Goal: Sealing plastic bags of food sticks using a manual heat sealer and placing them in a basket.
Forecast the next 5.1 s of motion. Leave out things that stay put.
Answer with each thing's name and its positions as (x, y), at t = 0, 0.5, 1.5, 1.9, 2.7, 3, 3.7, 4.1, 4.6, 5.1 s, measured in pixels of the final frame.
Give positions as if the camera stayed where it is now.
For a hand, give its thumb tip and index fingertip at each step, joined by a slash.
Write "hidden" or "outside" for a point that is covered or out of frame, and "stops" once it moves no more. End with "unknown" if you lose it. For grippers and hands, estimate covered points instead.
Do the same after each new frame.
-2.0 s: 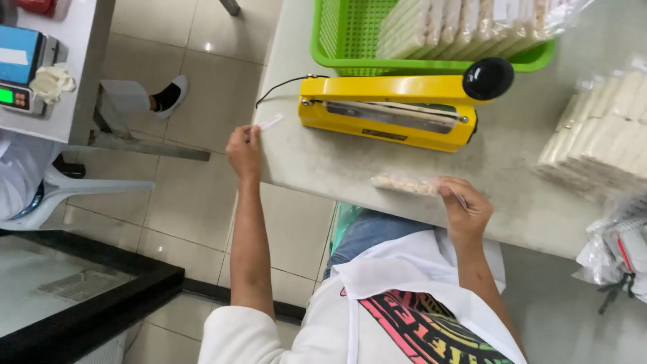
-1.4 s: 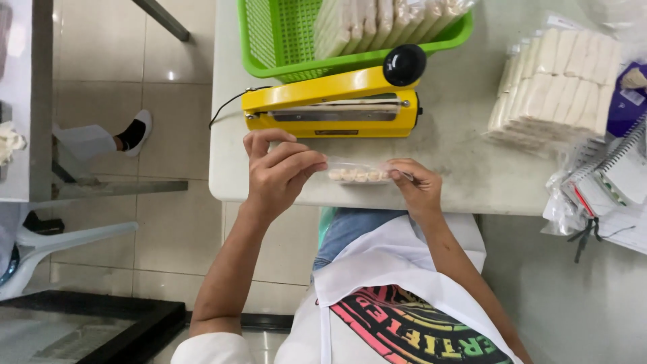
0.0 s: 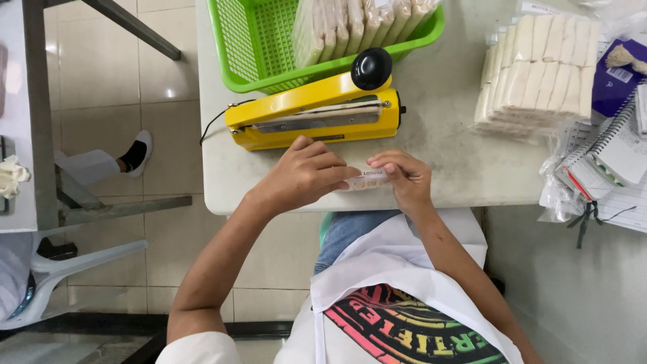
white paper label strip: (370, 175) (353, 169) (333, 119) (338, 118) outside hidden hidden hidden hidden hidden
clear bag of food sticks: (364, 181) (354, 176) (338, 167) (339, 164) (226, 59) outside (302, 27) stops
stack of labelled food stick bags: (538, 76) (538, 76) (538, 76) (538, 76) (538, 76) (538, 76) (538, 76) (538, 76) (527, 89) (498, 169)
left hand: (354, 184)/(355, 176) (353, 202)/(355, 170) (329, 142)/(331, 147) (330, 140)/(329, 145) (207, 49)/(196, 41) outside (421, 131)/(414, 109) (434, 126)/(439, 94) (554, 57)/(527, 81) (473, 202)/(469, 115)
right hand: (384, 163)/(372, 165) (393, 153)/(378, 157) (367, 68)/(383, 86) (374, 74)/(387, 87) (444, 101)/(446, 85) (476, 114)/(472, 111) (626, 98)/(620, 95) (634, 35)/(548, 64) (580, 39)/(542, 67) (499, 182)/(498, 184)

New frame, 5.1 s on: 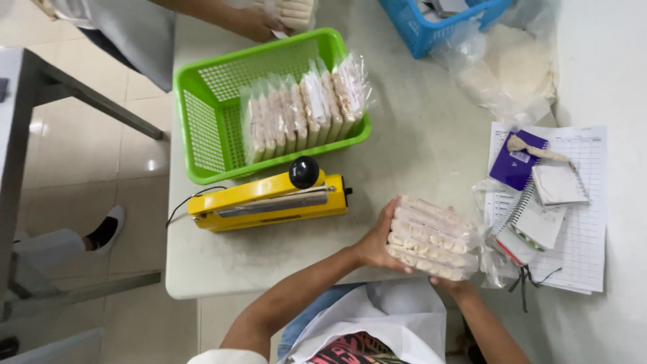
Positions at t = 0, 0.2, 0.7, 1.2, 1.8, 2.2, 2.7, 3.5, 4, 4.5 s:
stack of labelled food stick bags: (433, 238) (427, 233) (435, 232) (434, 234) (431, 207) (380, 148) (150, 109) (182, 130) (134, 134) (170, 137)
left hand: (409, 273)/(394, 196) (403, 273)/(392, 195) (408, 266)/(402, 199) (410, 268)/(406, 198) (415, 249)/(386, 176) (346, 212)/(307, 51) (182, 113)/(203, 79) (183, 68)/(224, 97) (228, 141)/(226, 127) (253, 138)/(248, 136)
right hand: (433, 250)/(435, 251) (422, 270)/(423, 258) (384, 60)/(398, 41) (371, 33)/(391, 63) (430, 250)/(438, 218) (426, 205)/(408, 188) (172, 141)/(254, 125) (261, 132)/(262, 129) (275, 129)/(281, 132) (263, 127)/(282, 130)

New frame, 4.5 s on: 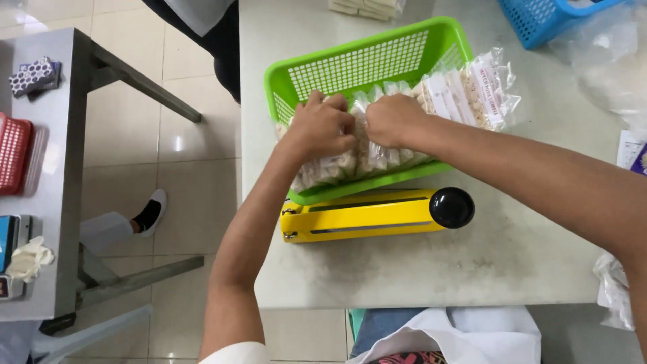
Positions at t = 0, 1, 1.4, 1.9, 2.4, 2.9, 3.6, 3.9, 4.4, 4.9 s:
stack of labelled food stick bags: (321, 157) (415, 23) stops
large green plastic basket: (376, 109) (390, 111) (455, 95) (498, 111) (481, 77) (484, 58) (498, 52) stops
small green plastic basket: hidden (234, 26) (278, 38) (275, 75) (269, 109) (299, 115) (321, 127) (336, 137) (328, 127) (328, 131)
clear bag of food sticks: hidden hidden hidden hidden hidden hidden (309, 106) (309, 106) (303, 98) (437, 169)
left hand: (357, 141)/(348, 137) (292, 156)/(299, 168) (333, 89)/(320, 69) (278, 150)/(298, 131) (296, 182)/(300, 164) (335, 184)/(349, 159) (406, 155)/(404, 150) (310, 14)/outside (301, 61)/(303, 73) (406, 62)/(367, 132)
right hand: (366, 128)/(381, 130) (488, 111)/(485, 114) (562, 145)/(564, 131) (608, 170)/(613, 161) (567, 138)/(574, 141) (583, 117)/(575, 115) (479, 96)/(471, 114) (408, 145)/(404, 153) (395, 125)/(397, 137) (589, 168)/(576, 168)

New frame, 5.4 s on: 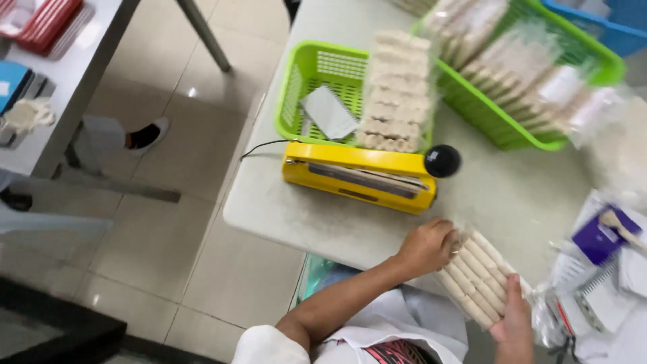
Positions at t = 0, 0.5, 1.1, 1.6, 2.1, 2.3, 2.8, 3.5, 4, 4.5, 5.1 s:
clear bag of food sticks: (481, 278) (459, 254) (459, 255) (455, 248) stops
left hand: (454, 234)/(450, 237) (436, 241)/(433, 215) (423, 235)/(424, 233) (389, 224)/(396, 221) (379, 237)/(395, 222) (392, 229)/(397, 224) (385, 238)/(392, 227) (399, 233)/(399, 224) (393, 233)/(396, 225) (387, 227)/(391, 221) (299, 187)/(289, 181)
right hand: (514, 275)/(497, 274) (496, 263)/(478, 255) (484, 269)/(502, 268) (486, 236)/(502, 222) (421, 149)/(420, 124) (427, 136)/(446, 93) (430, 96)/(434, 105) (497, 141)/(510, 117) (549, 335)/(550, 331) outside (517, 295)/(515, 289)

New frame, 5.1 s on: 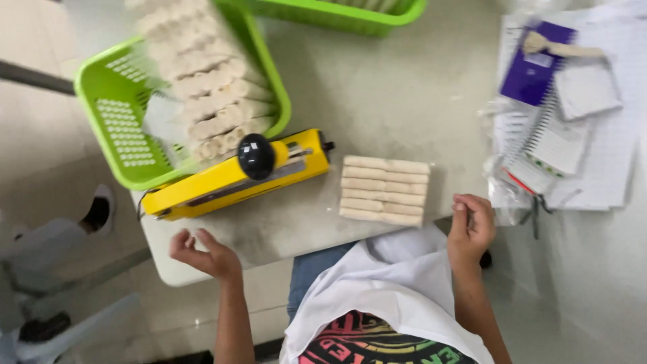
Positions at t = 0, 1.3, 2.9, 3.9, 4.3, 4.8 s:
left hand: (197, 231)/(183, 232) (156, 214)/(168, 207) outside (387, 174)/(388, 145) (341, 194)/(325, 178) (383, 212)/(354, 190)
right hand: (463, 202)/(458, 198) (250, 57)/(260, 54) (565, 233)/(571, 223) (390, 181)/(392, 152) (438, 169)/(435, 155) (433, 167)/(432, 150)

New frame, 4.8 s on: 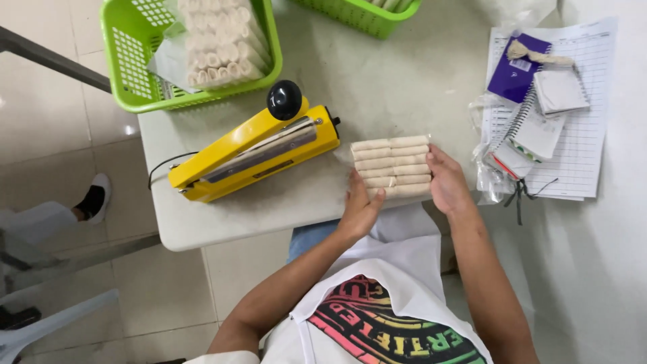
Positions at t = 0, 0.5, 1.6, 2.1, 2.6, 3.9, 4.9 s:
bunch of clear food stick bags: (217, 10) (217, 10) outside (408, 53) (401, 161) stops
bunch of clear food stick bags: (222, 40) (222, 40) (222, 40) (222, 40) (222, 40) (222, 40) outside
left hand: (382, 188)/(355, 173) (190, 29)/(215, 19) outside outside/(328, 18) (348, 142)/(353, 148) (260, 67)/(272, 78) outside
right hand: (428, 155)/(428, 143) (366, 175)/(379, 146) (363, 176)/(377, 146) (474, 129)/(434, 87) (426, 131)/(420, 144) (384, 158)/(403, 123) (394, 132)/(407, 93)

